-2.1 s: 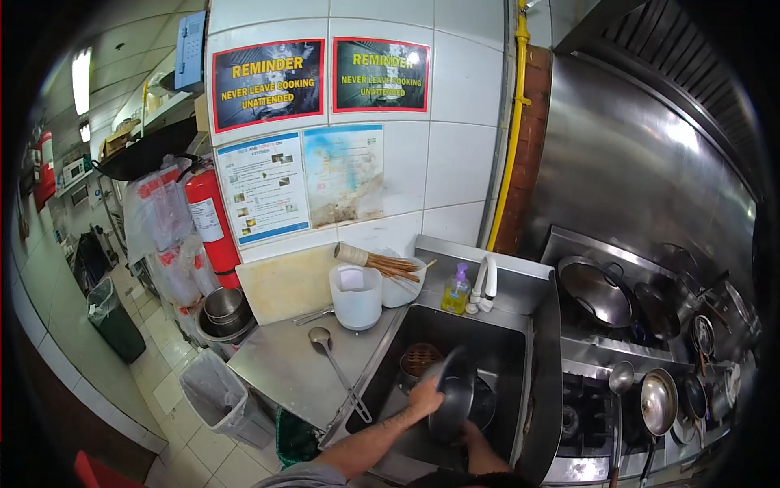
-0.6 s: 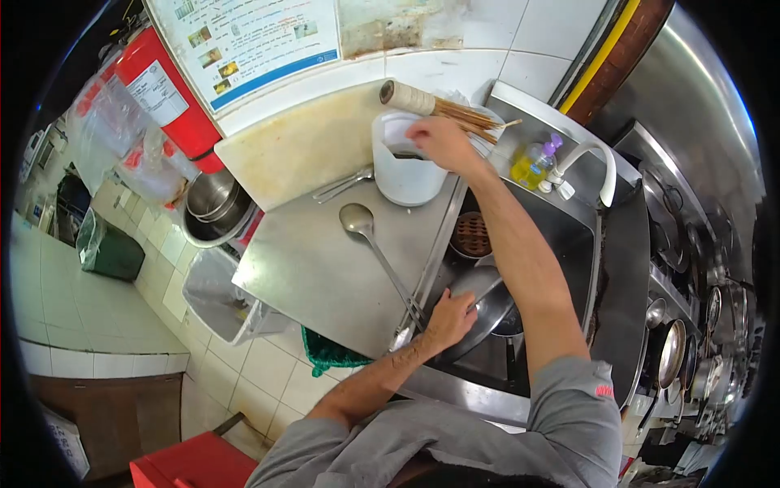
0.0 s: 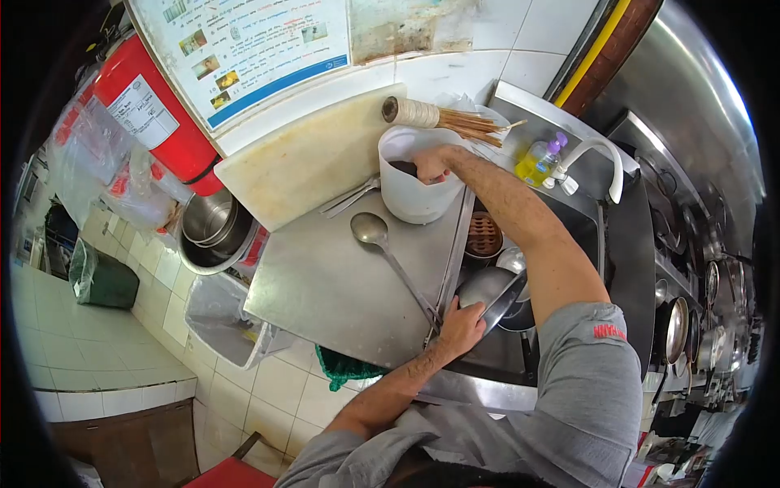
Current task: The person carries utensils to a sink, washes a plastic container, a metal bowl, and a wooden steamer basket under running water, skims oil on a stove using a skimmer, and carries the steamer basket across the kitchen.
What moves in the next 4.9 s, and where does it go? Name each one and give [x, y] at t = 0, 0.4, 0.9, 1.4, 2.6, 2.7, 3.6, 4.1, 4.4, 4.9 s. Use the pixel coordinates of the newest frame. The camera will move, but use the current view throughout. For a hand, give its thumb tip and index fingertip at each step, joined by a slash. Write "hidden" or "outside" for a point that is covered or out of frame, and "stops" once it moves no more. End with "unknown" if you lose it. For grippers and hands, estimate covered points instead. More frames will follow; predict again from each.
large metal bowl: [490, 296] [493, 298] [481, 327] stops
bamboo wok brush: [441, 120] [441, 120] [441, 120] [438, 120] [405, 277] [374, 264] stops
metal spoon and fork: [351, 196] [351, 196] [351, 196] [369, 193] [328, 271] [340, 279] [319, 262] [318, 266] [318, 267] [313, 259]
left hand: [483, 318]/[477, 315] [481, 320]/[476, 316] [426, 259]/[425, 262] [356, 209]/[353, 201] [354, 292]/[345, 298] [365, 306]/[352, 306] [346, 279]/[322, 268] [344, 283]/[313, 270] [346, 282]/[310, 270] [343, 279]/[318, 268]
right hand: [428, 191]/[425, 181] [427, 197]/[421, 186] [437, 190]/[431, 165] [420, 128]/[415, 96] [454, 214]/[449, 198] [482, 156]/[488, 132] [476, 158]/[476, 158] [486, 136]/[483, 133] [489, 148]/[483, 145] [521, 96]/[517, 92]

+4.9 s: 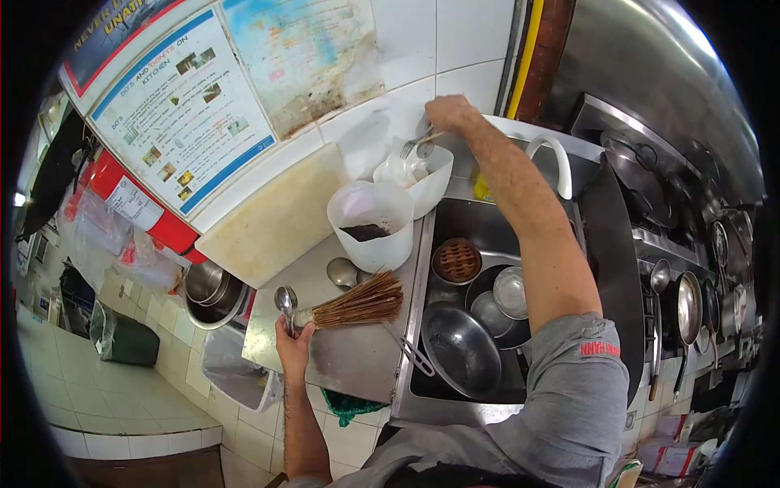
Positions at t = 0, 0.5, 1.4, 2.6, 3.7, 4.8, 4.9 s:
metal spoon and fork: [286, 309] [302, 286] [430, 153] [247, 289] [233, 467] [129, 423] [128, 417]
second metal fork and spoon: [419, 142] [430, 147] [478, 148] hidden hidden hidden hidden
long metal serving spoon: [386, 327] [386, 327] [386, 327] [386, 325] [456, 295] hidden hidden
left hand: [310, 324]/[291, 316] [306, 279]/[314, 281] [444, 177]/[443, 175] [243, 268]/[258, 266] [234, 458]/[237, 462] [129, 419]/[130, 417] [127, 412]/[129, 411]
right hand: [441, 122]/[438, 118] [457, 145]/[457, 144] [487, 170]/[488, 175] [374, 324]/[373, 311] [479, 346]/[480, 346] [140, 426]/[143, 430] [136, 418]/[139, 420]

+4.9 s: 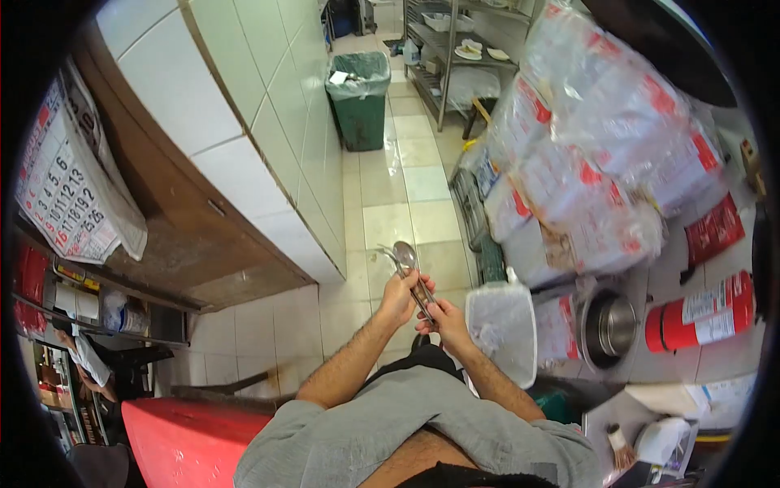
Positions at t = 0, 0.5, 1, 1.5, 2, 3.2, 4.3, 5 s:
metal spoon and fork: [412, 278] [392, 134] [410, 66] [421, 39] [387, 18] outside hidden hidden
left hand: [416, 270]/[419, 272] [396, 131]/[399, 135] [416, 69]/[416, 72] [425, 39]/[430, 44] [391, 18]/[393, 19] outside [275, 5]/[275, 8] [374, 14]/[375, 19]
right hand: [431, 304]/[423, 306] [409, 147]/[404, 151] [415, 74]/[412, 78] [425, 42]/[423, 45] [419, 17]/[417, 19] [386, 8]/[386, 9] [334, 15]/[333, 16] [335, 9]/[335, 11]

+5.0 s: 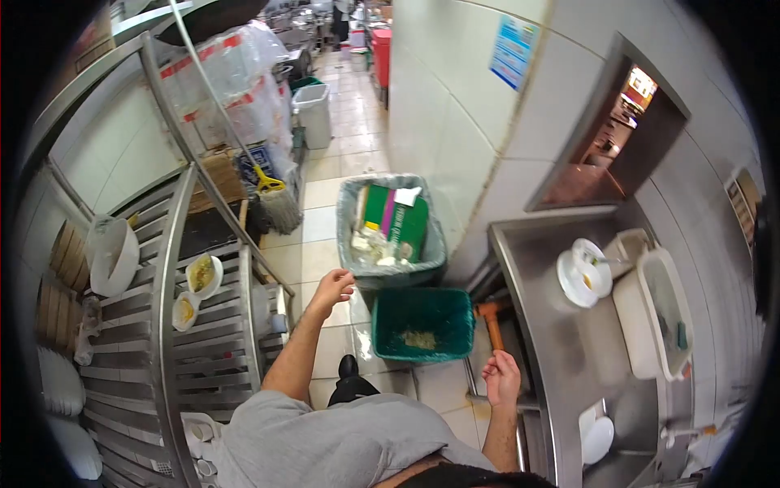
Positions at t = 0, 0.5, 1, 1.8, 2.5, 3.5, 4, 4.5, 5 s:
left hand: [351, 275]/[350, 274] [287, 212]/[289, 215] [303, 179]/[304, 183] [292, 155]/[292, 159] [307, 111]/[306, 115] [325, 59]/[325, 61] [319, 51]/[318, 53] [313, 41]/[311, 43] [295, 45]/[292, 49]
right hand: [502, 354]/[498, 352] [334, 245]/[331, 248] [357, 191]/[356, 192] [336, 113]/[334, 114] [345, 67]/[345, 69] [353, 46]/[352, 47] [346, 48]/[346, 49] [350, 46]/[350, 48] [323, 35]/[323, 36]

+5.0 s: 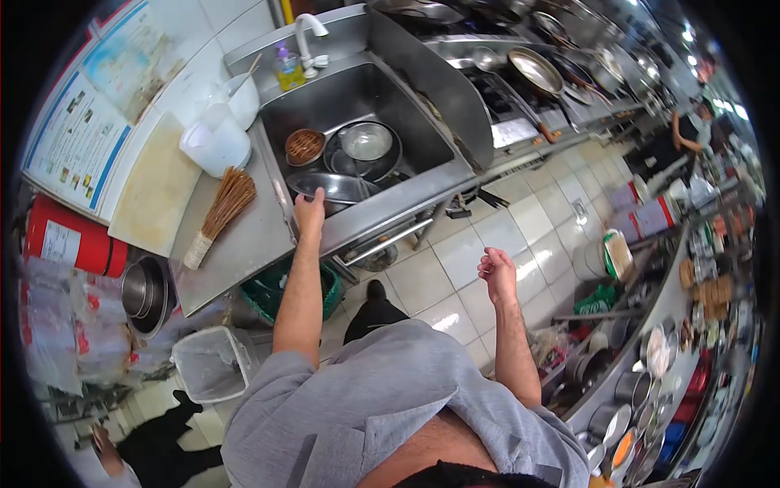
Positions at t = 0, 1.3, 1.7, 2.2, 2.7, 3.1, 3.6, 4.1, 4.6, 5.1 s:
large metal bowl: [331, 190] [353, 155] stops
clear plastic bag of white powder: [221, 95] [221, 95] [221, 95] [216, 95] [205, 80] [193, 58] [212, 84] [212, 102] [212, 96] [239, 93]
thin wooden stick: [246, 74] [246, 74] [246, 74] [246, 65] [245, 59] [246, 67] stops
left hand: [322, 190]/[302, 193] [291, 130]/[275, 117] [236, 125]/[223, 121] [221, 83]/[215, 74] [186, 59]/[183, 66] [184, 20]/[177, 31] [164, 76]/[167, 83] [174, 116]/[179, 119] [175, 101]/[180, 109] [222, 50]/[215, 59]
right hand: [492, 251]/[487, 251] [315, 67]/[314, 68] [250, 77]/[254, 64] [243, 70]/[244, 63] [248, 52]/[246, 49] [231, 81]/[238, 53] [230, 75]/[231, 76] [216, 72]/[222, 71] [222, 68]/[226, 70] [258, 108]/[262, 112]

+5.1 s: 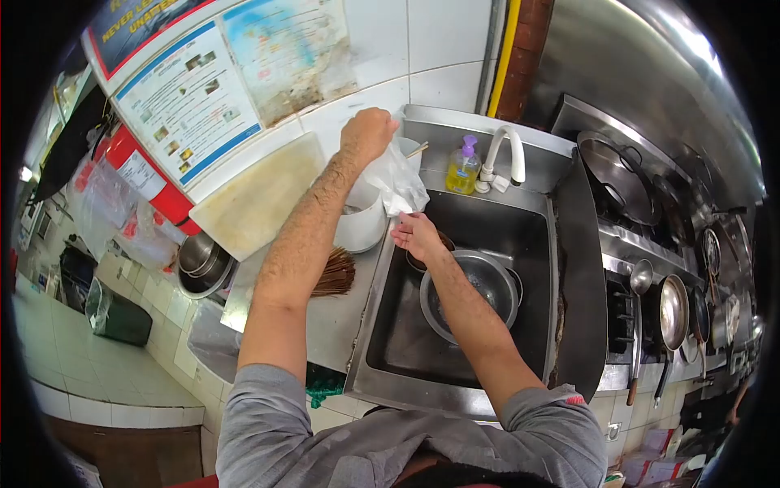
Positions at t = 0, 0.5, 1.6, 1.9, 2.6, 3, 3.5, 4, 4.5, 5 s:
white plastic container with scouring pad: [357, 218] [357, 218] [474, 274] stops
clear plastic bag of white powder: [395, 177] [373, 125] [363, 137] stops
left hand: [397, 124]/[384, 128] [386, 91]/[376, 87] [487, 289]/[483, 283] [481, 302]/[478, 298] [498, 297]/[492, 293] [514, 233]/[513, 236] [485, 224]/[486, 227] [487, 225]/[490, 230] [492, 224]/[494, 227] [490, 220]/[492, 223]
right hand: [403, 213]/[407, 213] [510, 180]/[523, 180] [496, 203]/[490, 206] [515, 283]/[515, 278] [524, 485]/[528, 478] outside outside outside stops

